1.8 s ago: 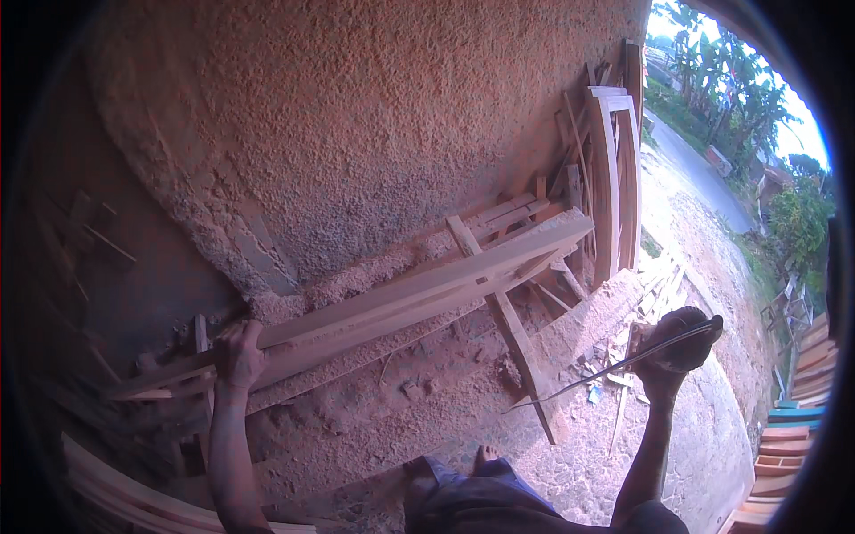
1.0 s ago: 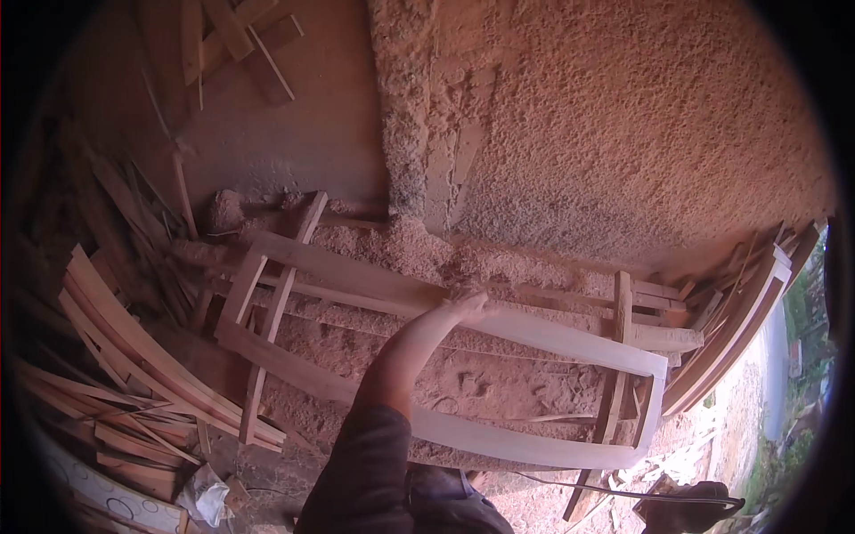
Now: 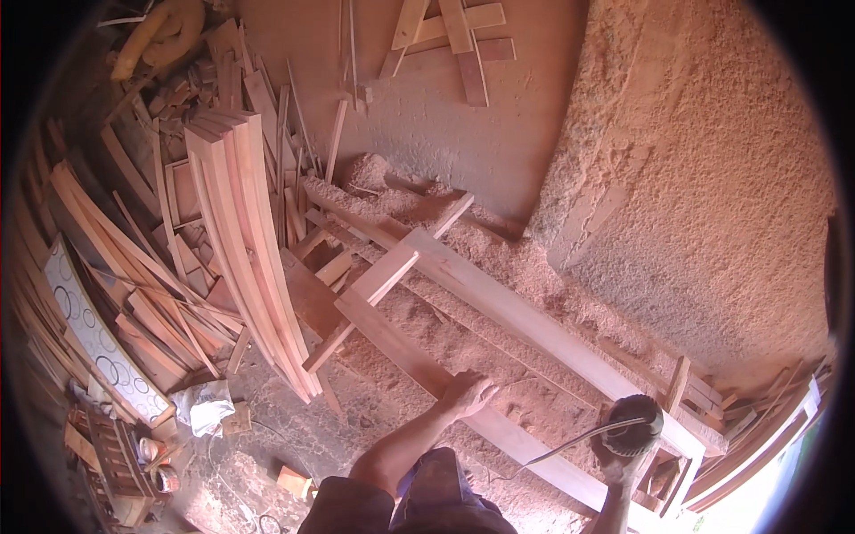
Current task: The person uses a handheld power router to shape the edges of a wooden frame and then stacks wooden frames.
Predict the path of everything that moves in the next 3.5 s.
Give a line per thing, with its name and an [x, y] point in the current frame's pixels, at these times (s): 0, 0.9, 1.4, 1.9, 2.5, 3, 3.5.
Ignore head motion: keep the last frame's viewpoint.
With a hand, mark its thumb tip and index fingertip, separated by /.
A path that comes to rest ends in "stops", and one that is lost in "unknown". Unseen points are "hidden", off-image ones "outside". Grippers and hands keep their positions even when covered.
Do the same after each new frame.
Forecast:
handheld power router: [631, 429] [441, 244] [435, 260] [419, 267] [380, 300] [370, 307] [375, 300]
long rectangular wooden frame: [514, 370] [489, 355] stops
left hand: [491, 387]/[486, 383] [404, 284]/[422, 248] [416, 279]/[429, 251] [402, 287]/[420, 263] [370, 315]/[386, 298] [364, 331]/[376, 306] [366, 336]/[371, 302]
right hand: [590, 436]/[625, 403] [411, 259]/[438, 244] [409, 260]/[436, 245] [393, 268]/[417, 251] [358, 304]/[385, 284] [347, 311]/[372, 289] [361, 301]/[383, 285]

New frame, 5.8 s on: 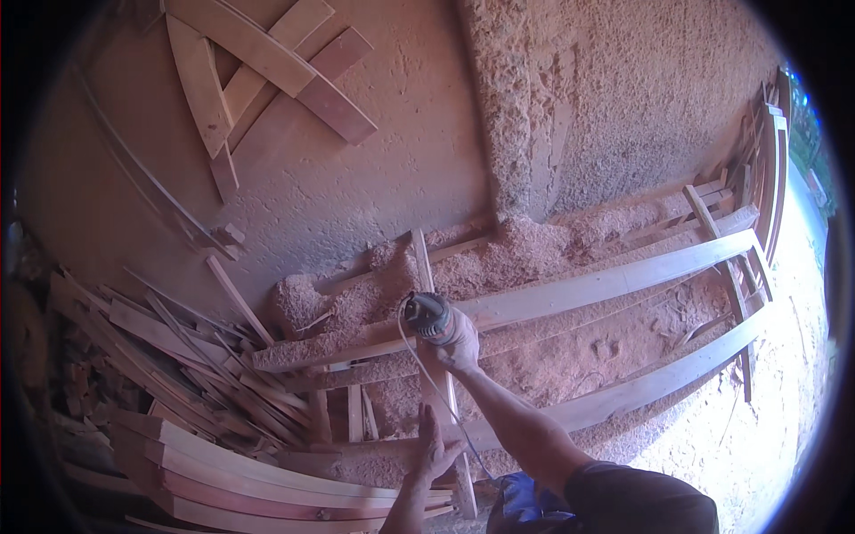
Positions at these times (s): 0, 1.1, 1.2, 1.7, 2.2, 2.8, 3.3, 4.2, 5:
handheld power router: [430, 318] [473, 307] [459, 315] [453, 336] [442, 408] [451, 413] [457, 416] [571, 388] [557, 389]
long rectangular wooden frame: [594, 346] [576, 358] stops
left hand: [464, 442]/[427, 406] [458, 406]/[430, 365] [448, 382]/[430, 344] [454, 363]/[447, 334] [448, 425]/[431, 401] [483, 421]/[436, 416] [494, 419]/[448, 427] [587, 401]/[554, 406] [515, 422]/[500, 431]
right hand: [436, 343]/[446, 308] [452, 331]/[470, 308] [440, 336]/[457, 311] [435, 361]/[447, 326] [437, 434]/[433, 396] [463, 443]/[430, 408] [487, 439]/[436, 415] [582, 412]/[550, 394] [562, 413]/[535, 402]

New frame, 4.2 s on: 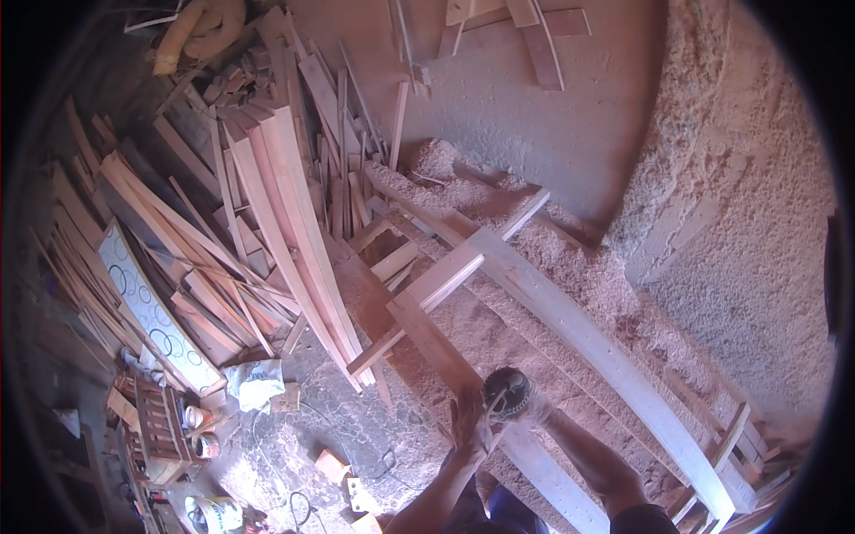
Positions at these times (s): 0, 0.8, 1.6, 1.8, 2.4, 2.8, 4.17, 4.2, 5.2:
handheld power router: [508, 395] [498, 376] [459, 323] [448, 313] [432, 289] [434, 286] [443, 321] [446, 326] [499, 395]
left hand: [504, 420]/[485, 389] [458, 379]/[444, 372] [464, 385]/[447, 376] [463, 383]/[445, 374] [465, 374]/[443, 365] [467, 371]/[443, 361] [446, 382]/[432, 366] [453, 384]/[436, 365] [514, 434]/[502, 401]
right hand: [491, 420]/[492, 376] [479, 394]/[478, 366] [444, 351]/[444, 322] [432, 344]/[431, 316] [420, 324]/[420, 299] [418, 316]/[426, 292] [435, 352]/[444, 311] [438, 357]/[446, 315] [500, 431]/[505, 392]

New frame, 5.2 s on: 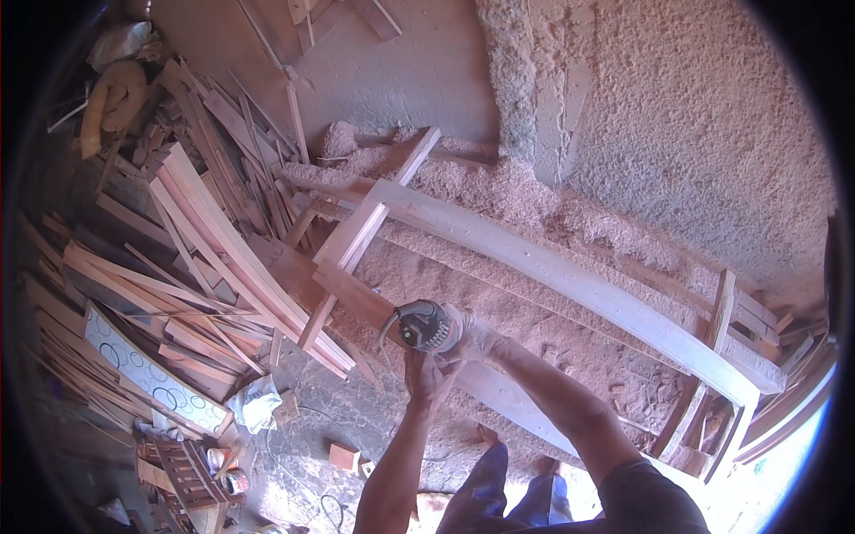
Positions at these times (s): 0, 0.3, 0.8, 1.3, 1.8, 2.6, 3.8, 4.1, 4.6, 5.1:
handheld power router: [426, 326] [458, 350] [516, 386] [553, 408] [556, 418] [503, 386] [431, 335] [414, 322] [385, 306] [395, 307]
left hand: [460, 363]/[433, 331] [487, 383]/[465, 354] [530, 405]/[509, 381] [568, 427]/[551, 406] [504, 408]/[481, 397] [490, 411]/[471, 397] [496, 413]/[472, 399] stops
right hand: [438, 361]/[430, 321] [468, 384]/[460, 342] [520, 420]/[511, 374] [553, 435]/[545, 392] [546, 444]/[544, 402] [502, 418]/[493, 367] [444, 369]/[435, 323] [425, 359]/[421, 315] [405, 342]/[397, 299] [408, 345]/[406, 308]

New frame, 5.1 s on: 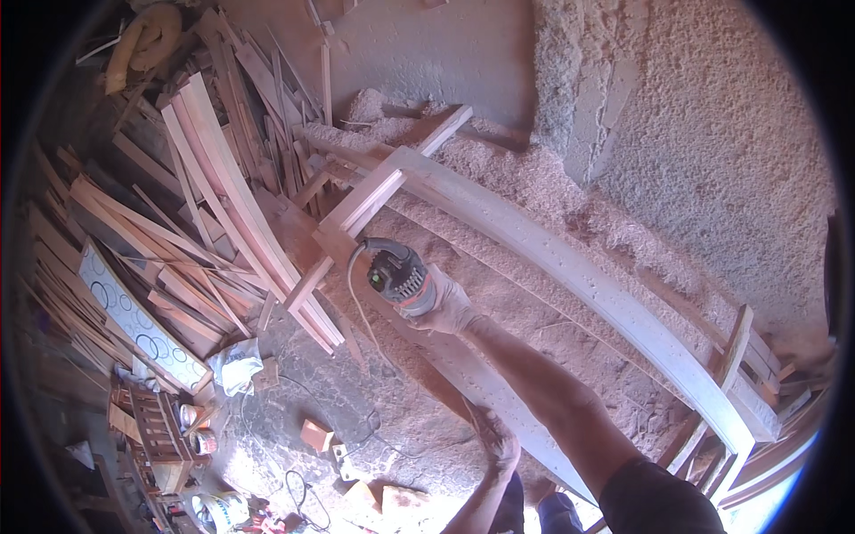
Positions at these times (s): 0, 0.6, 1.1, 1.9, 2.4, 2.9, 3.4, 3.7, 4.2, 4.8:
handheld power router: [399, 278] [490, 371] [530, 413] [604, 478] [640, 496] [648, 508] [633, 491] [623, 479] [595, 447] [571, 425]
left hand: [493, 413]/[466, 394] [529, 416]/[500, 375] [578, 449]/[543, 409] [617, 491]/[597, 470] [633, 505]/[625, 489] [579, 468]/[557, 457] [578, 472]/[561, 461] [579, 470]/[564, 459] [579, 472]/[564, 458] [572, 478]/[550, 465]
right hand: [407, 322]/[411, 281] [502, 416]/[504, 365] [541, 450]/[536, 402] [607, 503]/[610, 462] [639, 522]/[650, 490] [635, 520]/[644, 498] [620, 503]/[626, 487] [610, 496]/[612, 472] [583, 472]/[581, 441] [556, 456]/[560, 421]

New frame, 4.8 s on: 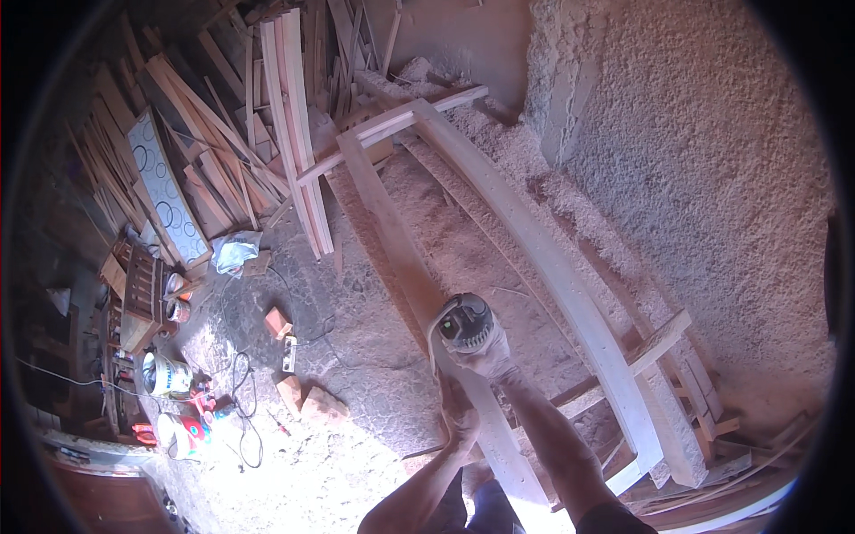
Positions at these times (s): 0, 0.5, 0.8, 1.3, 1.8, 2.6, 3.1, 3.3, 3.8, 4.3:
handheld power router: [466, 326] [451, 295] [435, 266] [446, 237] [455, 264] [479, 340] [496, 388] [514, 404] [518, 431] [517, 430]
long rectangular wooden frame: [469, 256] [469, 256] [463, 248] [460, 236] [453, 218] [477, 251] stops
left hand: [455, 383]/[441, 366] [458, 386]/[443, 370] [460, 390]/[445, 376] [451, 360]/[437, 345] [448, 309]/[428, 270] [477, 357]/[473, 328] [484, 401]/[482, 379] [507, 420]/[501, 396] [511, 446]/[490, 418] [448, 397]/[427, 376]
right hand: [446, 351]/[458, 316] [434, 326]/[448, 292] [421, 300]/[435, 268] [428, 284]/[444, 244] [436, 303]/[452, 262] [459, 372]/[471, 318] [473, 418]/[486, 366] [490, 429]/[503, 383] [501, 454]/[499, 412] [492, 446]/[502, 415]

